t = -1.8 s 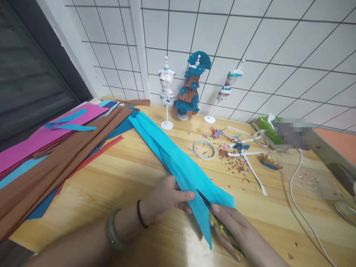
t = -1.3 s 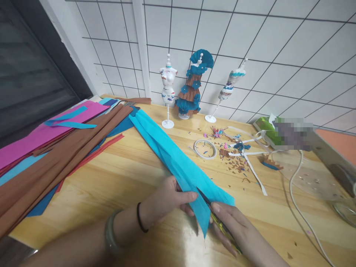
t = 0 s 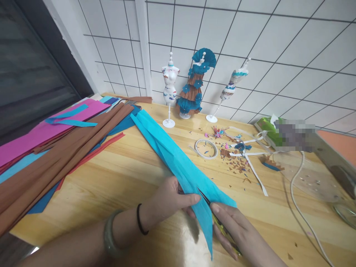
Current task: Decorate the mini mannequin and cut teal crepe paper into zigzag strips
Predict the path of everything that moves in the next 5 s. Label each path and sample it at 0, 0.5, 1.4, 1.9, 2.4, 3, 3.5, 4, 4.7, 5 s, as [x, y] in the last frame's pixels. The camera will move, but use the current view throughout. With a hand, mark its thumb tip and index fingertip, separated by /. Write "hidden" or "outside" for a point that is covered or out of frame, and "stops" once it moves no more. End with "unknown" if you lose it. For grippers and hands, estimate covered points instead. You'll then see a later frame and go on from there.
long teal crepe paper sheet: [181, 165] [181, 166] [185, 171] [185, 172] [186, 172] [187, 174] [189, 174] [192, 178] stops
yellow and black thread snips: [219, 222] [220, 222] [219, 221] [218, 221] [217, 221] [217, 216] [225, 225] [226, 226] [219, 221] [217, 218]
left hand: [205, 199]/[203, 196] [208, 204]/[206, 198] [212, 214]/[211, 205] [212, 214]/[211, 206] [210, 211]/[209, 203] [196, 180]/[196, 185] [195, 185]/[188, 178] [199, 192]/[193, 179] [202, 196]/[197, 185] [202, 196]/[196, 186]
right hand: [210, 202]/[203, 226] [212, 202]/[199, 222] [210, 202]/[200, 228] [209, 201]/[197, 226] [211, 206]/[204, 227] [207, 229]/[220, 230] [214, 217]/[224, 236] [214, 207]/[228, 245] [212, 203]/[226, 241] [211, 204]/[225, 240]

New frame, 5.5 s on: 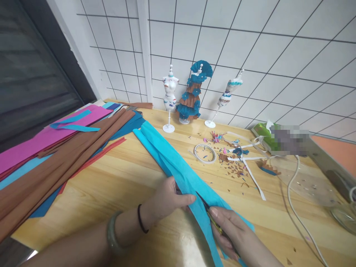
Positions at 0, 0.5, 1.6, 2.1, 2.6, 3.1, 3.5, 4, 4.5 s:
long teal crepe paper sheet: [190, 182] [190, 182] [193, 186] [193, 187] [196, 190] [196, 190] [197, 195] stops
yellow and black thread snips: [214, 220] [213, 219] [214, 222] [214, 221] [214, 221] [216, 223] [232, 217] [219, 214] [220, 214]
left hand: [201, 199]/[197, 189] [200, 200]/[197, 191] [202, 213]/[203, 200] [203, 214]/[204, 200] [203, 211]/[202, 196] [187, 175]/[187, 175] [185, 173]/[184, 171] [192, 181]/[188, 180] [191, 185]/[183, 178]
right hand: [208, 207]/[222, 242] [207, 208]/[221, 238] [207, 206]/[219, 238] [206, 207]/[218, 236] [202, 231]/[214, 232] [202, 235]/[218, 234] [224, 209]/[214, 221] [222, 210]/[209, 214] [217, 209]/[211, 220]

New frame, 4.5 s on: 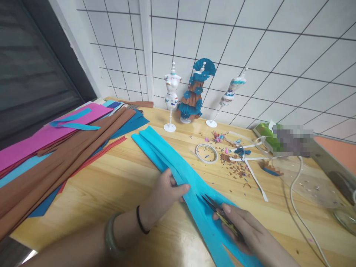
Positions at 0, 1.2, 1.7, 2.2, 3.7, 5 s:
long teal crepe paper sheet: [200, 194] [193, 184] [191, 183] [191, 182] [191, 180] [187, 178]
yellow and black thread snips: [222, 216] [208, 209] [206, 206] [204, 202] hidden [198, 196]
left hand: [194, 185]/[185, 178] [192, 189]/[187, 179] [192, 189]/[186, 180] [192, 188]/[187, 179] [193, 186]/[188, 177] [176, 166]/[177, 168]
right hand: [220, 211]/[213, 221] [205, 197]/[212, 224] [203, 194]/[212, 217] [199, 192]/[212, 215] unknown

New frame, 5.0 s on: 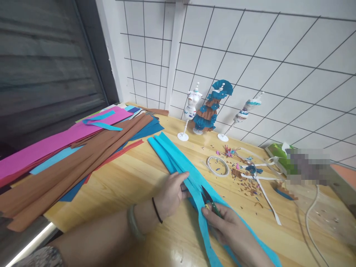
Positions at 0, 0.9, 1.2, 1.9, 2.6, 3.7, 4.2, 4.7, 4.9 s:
long teal crepe paper sheet: [202, 186] [204, 185] [204, 185] [206, 186] [206, 186] [207, 186] [208, 186] [211, 188] [211, 188]
left hand: [192, 173]/[192, 175] [199, 179]/[192, 170] [200, 183]/[195, 173] [202, 185]/[197, 175] [202, 185]/[196, 175] [201, 185]/[197, 177] [204, 189]/[198, 178] [206, 195]/[201, 184] [206, 195]/[201, 184]
right hand: [202, 205]/[211, 221] [211, 199]/[219, 222] [214, 198]/[218, 227] [213, 195]/[218, 220] [212, 195]/[219, 219] [211, 194]/[219, 218] stops

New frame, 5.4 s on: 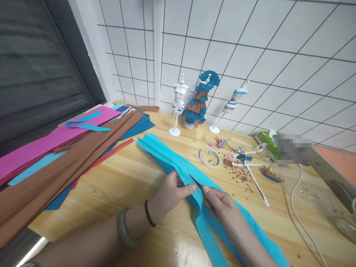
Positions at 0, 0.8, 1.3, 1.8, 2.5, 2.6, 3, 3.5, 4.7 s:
left hand: [197, 185]/[193, 177] [192, 179]/[189, 174] [193, 180]/[193, 176] [194, 182]/[194, 178] [188, 175]/[185, 179] [187, 176]/[183, 178] [189, 179]/[186, 181] [190, 180]/[188, 181] [191, 183]/[193, 179]
right hand: [202, 185]/[212, 206] [202, 186]/[212, 207] [201, 186]/[212, 207] [201, 186]/[212, 206] [202, 187]/[212, 206] [202, 186]/[212, 205] [202, 189]/[209, 208] [202, 189]/[208, 209] [202, 190]/[203, 210]

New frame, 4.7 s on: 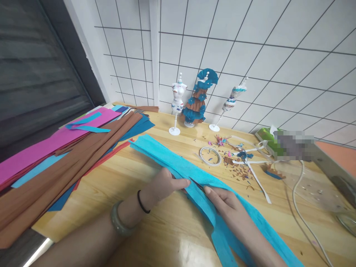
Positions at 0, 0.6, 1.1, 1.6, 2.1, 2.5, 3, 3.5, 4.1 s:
long teal crepe paper sheet: [209, 182] [213, 196] [212, 194] [221, 190] [215, 192] [209, 184] [207, 182] [206, 181] [208, 183]
yellow and black thread snips: [202, 188] [246, 183] [226, 184] [238, 183] [230, 174] [211, 197] [207, 197] stops
left hand: [191, 181]/[193, 177] [190, 178]/[187, 176] [192, 176]/[191, 173] [186, 169]/[184, 175] [188, 170]/[185, 170] [193, 178]/[191, 175] [189, 170]/[185, 169] [179, 159]/[177, 165] [189, 173]/[183, 169]
right hand: [202, 188]/[204, 208] [229, 192]/[227, 191] [221, 190]/[218, 187] [233, 188]/[230, 184] [230, 176]/[225, 182] [211, 192]/[206, 205] [205, 187]/[212, 208] [204, 183]/[198, 198] [202, 186]/[201, 204]

